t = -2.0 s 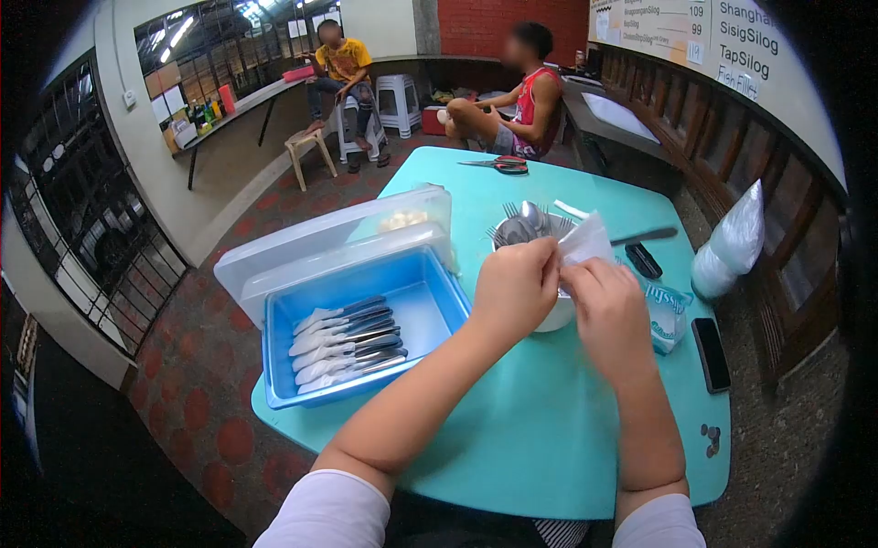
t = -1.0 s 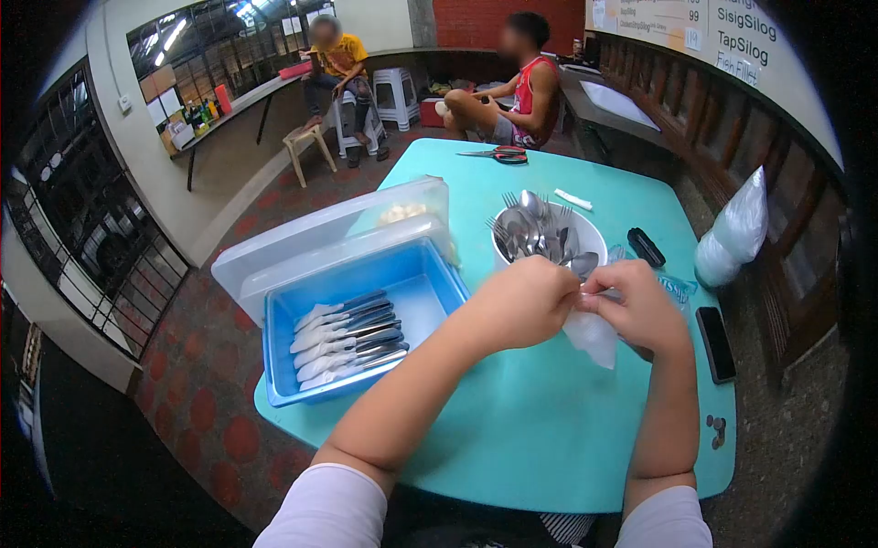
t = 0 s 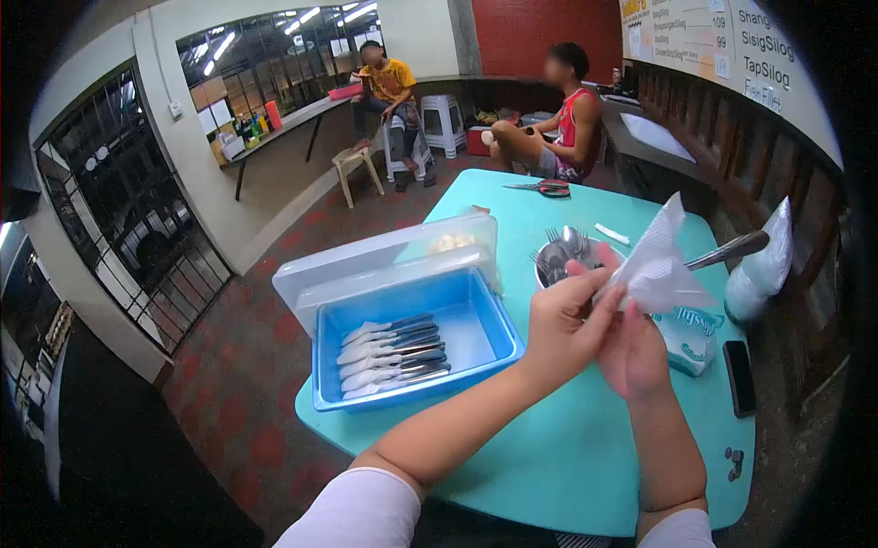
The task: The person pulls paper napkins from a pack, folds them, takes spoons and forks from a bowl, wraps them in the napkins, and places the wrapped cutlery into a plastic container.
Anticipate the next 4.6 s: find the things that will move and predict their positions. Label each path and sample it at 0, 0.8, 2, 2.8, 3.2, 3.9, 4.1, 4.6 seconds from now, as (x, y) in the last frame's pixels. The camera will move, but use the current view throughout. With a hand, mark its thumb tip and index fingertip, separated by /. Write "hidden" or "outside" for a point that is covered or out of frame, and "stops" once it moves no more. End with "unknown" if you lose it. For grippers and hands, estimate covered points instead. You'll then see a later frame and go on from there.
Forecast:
white paper napkin: (657, 267) (690, 298) (621, 247) (630, 277) (607, 327) (596, 324) (601, 325) (574, 316)
metal spoon and fork set: (700, 260) (733, 285) (668, 209) (619, 316) (622, 339) (610, 359) (614, 365) (605, 323)
left hand: (616, 292)/(618, 273) (635, 320)/(640, 295) (594, 271)/(581, 274) (605, 303)/(590, 295) (598, 333)/(587, 320) (586, 303)/(588, 294) (589, 312)/(597, 295) (586, 330)/(594, 295)
right hand: (627, 299)/(594, 257) (657, 315)/(631, 266) (719, 254)/(714, 243) (624, 320)/(628, 312) (611, 340)/(617, 334) (610, 297)/(582, 312) (613, 301)/(584, 339) (600, 325)/(602, 330)

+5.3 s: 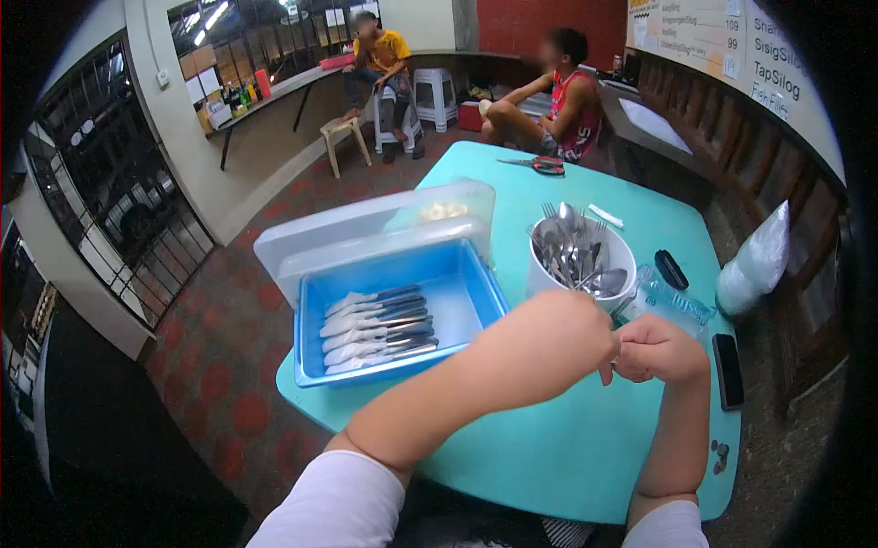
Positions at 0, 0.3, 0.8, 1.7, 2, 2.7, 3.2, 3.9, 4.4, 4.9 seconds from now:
white paper napkin: (594, 298) (600, 299) (611, 302) (604, 288) (600, 319) (587, 382) (576, 420) hidden hidden (362, 316)
metal spoon and fork set: (611, 301) (613, 300) (616, 298) (607, 289) (604, 320) (593, 387) (583, 427) (589, 450) (592, 466) (385, 312)
left hand: (576, 359)/(590, 359) (576, 336)/(581, 326) (595, 310)/(610, 292) (578, 295)/(590, 281) (582, 292)/(598, 278) (551, 347)/(555, 343) (565, 434)/(577, 415) (543, 443)/(546, 431) (559, 446)/(564, 435) (521, 474)/(541, 464)
right hand: (612, 361)/(607, 377) (605, 337)/(618, 342) (621, 301)/(623, 300) (613, 301)/(619, 291) (610, 296)/(609, 292) (569, 351)/(576, 354) (581, 431)/(590, 435) (567, 444)/(567, 445) (580, 440)/(579, 449) (386, 316)/(388, 314)

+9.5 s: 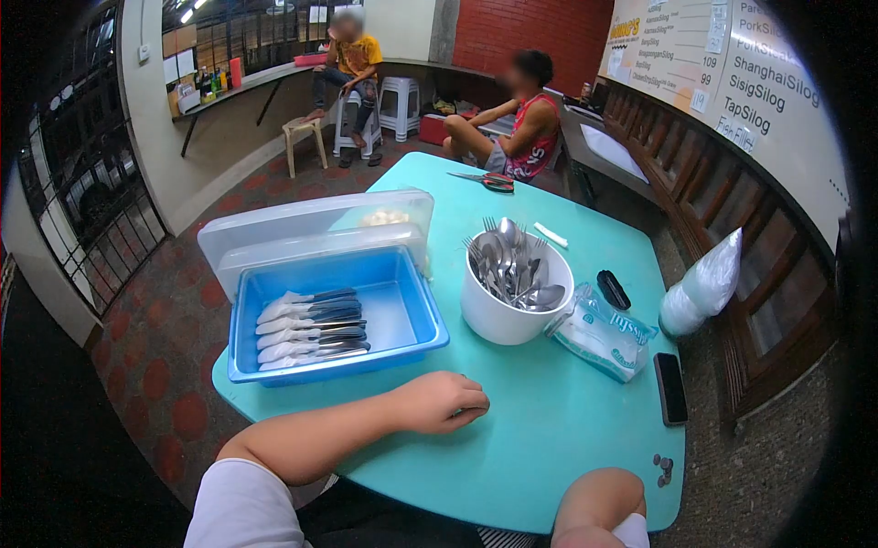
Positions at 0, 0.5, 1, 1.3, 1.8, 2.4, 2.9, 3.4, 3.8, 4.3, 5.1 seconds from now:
white paper napkin: hidden hidden hidden hidden hidden hidden hidden hidden (602, 308) (618, 290) (522, 413)
left hand: (475, 416)/(477, 410) (475, 417)/(477, 411) (476, 416)/(480, 412) (475, 416)/(480, 412) (474, 419)/(479, 413) (471, 424)/(476, 418) (472, 425)/(475, 419) (471, 425)/(475, 419) (472, 426)/(476, 420) (472, 427)/(476, 420) (473, 401)/(488, 367)

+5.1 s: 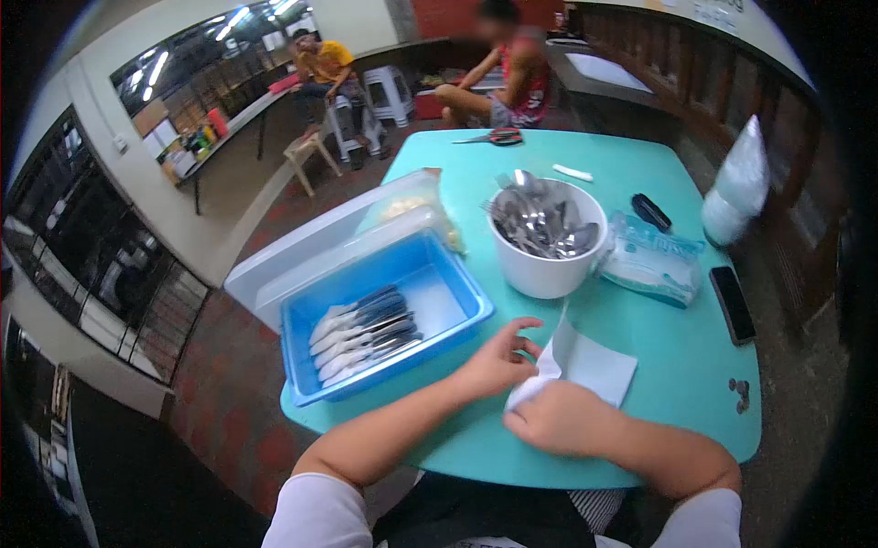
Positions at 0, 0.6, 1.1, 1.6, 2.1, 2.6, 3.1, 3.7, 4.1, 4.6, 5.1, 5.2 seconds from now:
white paper napkin: (583, 367) (568, 391) (586, 398) (584, 375) (578, 383) (586, 390) (587, 394) (580, 393) stops
left hand: (533, 364)/(541, 326) (524, 371)/(560, 325) (509, 386)/(555, 363) (538, 371)/(524, 304) (525, 369)/(539, 332) (514, 381)/(546, 374) (512, 384)/(548, 381) (515, 381)/(529, 376) (513, 386)/(520, 383) (517, 389)/(536, 377) (535, 393)/(551, 364) (533, 393)/(549, 368)
right hand: (529, 430)/(531, 419) (586, 347)/(588, 328) (594, 358)/(599, 343) (587, 353)/(593, 337) (597, 349)/(597, 334) (615, 349)/(602, 349) stops

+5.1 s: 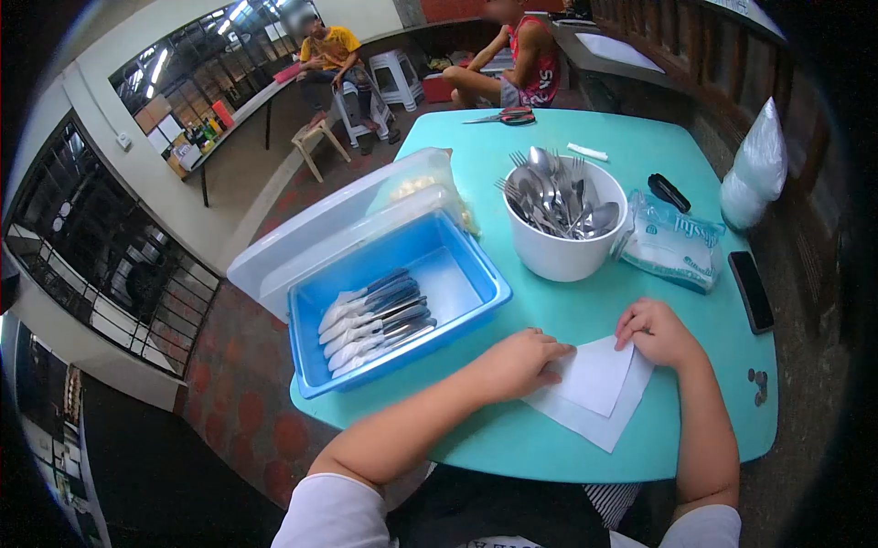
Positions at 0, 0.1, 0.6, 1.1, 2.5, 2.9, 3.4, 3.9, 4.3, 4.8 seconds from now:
white paper napkin: (597, 386) (597, 386) (608, 373) (592, 384) (584, 349) stops
metal spoon: hidden hidden hidden hidden hidden (543, 169) (543, 169) (543, 169) (543, 169) (541, 187)
left hand: (553, 382)/(570, 352) (552, 383)/(568, 355) (552, 380)/(558, 365) (552, 381)/(569, 352) (600, 399)/(617, 351) (600, 387)/(608, 331) (603, 374)/(616, 323) (603, 346)/(619, 334) (608, 346)/(619, 336) (604, 329)/(615, 324)
right hand: (638, 341)/(623, 348) (638, 338)/(624, 343) (554, 397)/(567, 342) (626, 371)/(642, 324) (625, 370)/(640, 325) (639, 361)/(649, 315) (616, 398)/(613, 370) (611, 396)/(611, 381) (623, 222)/(627, 215) (546, 189)/(544, 170)

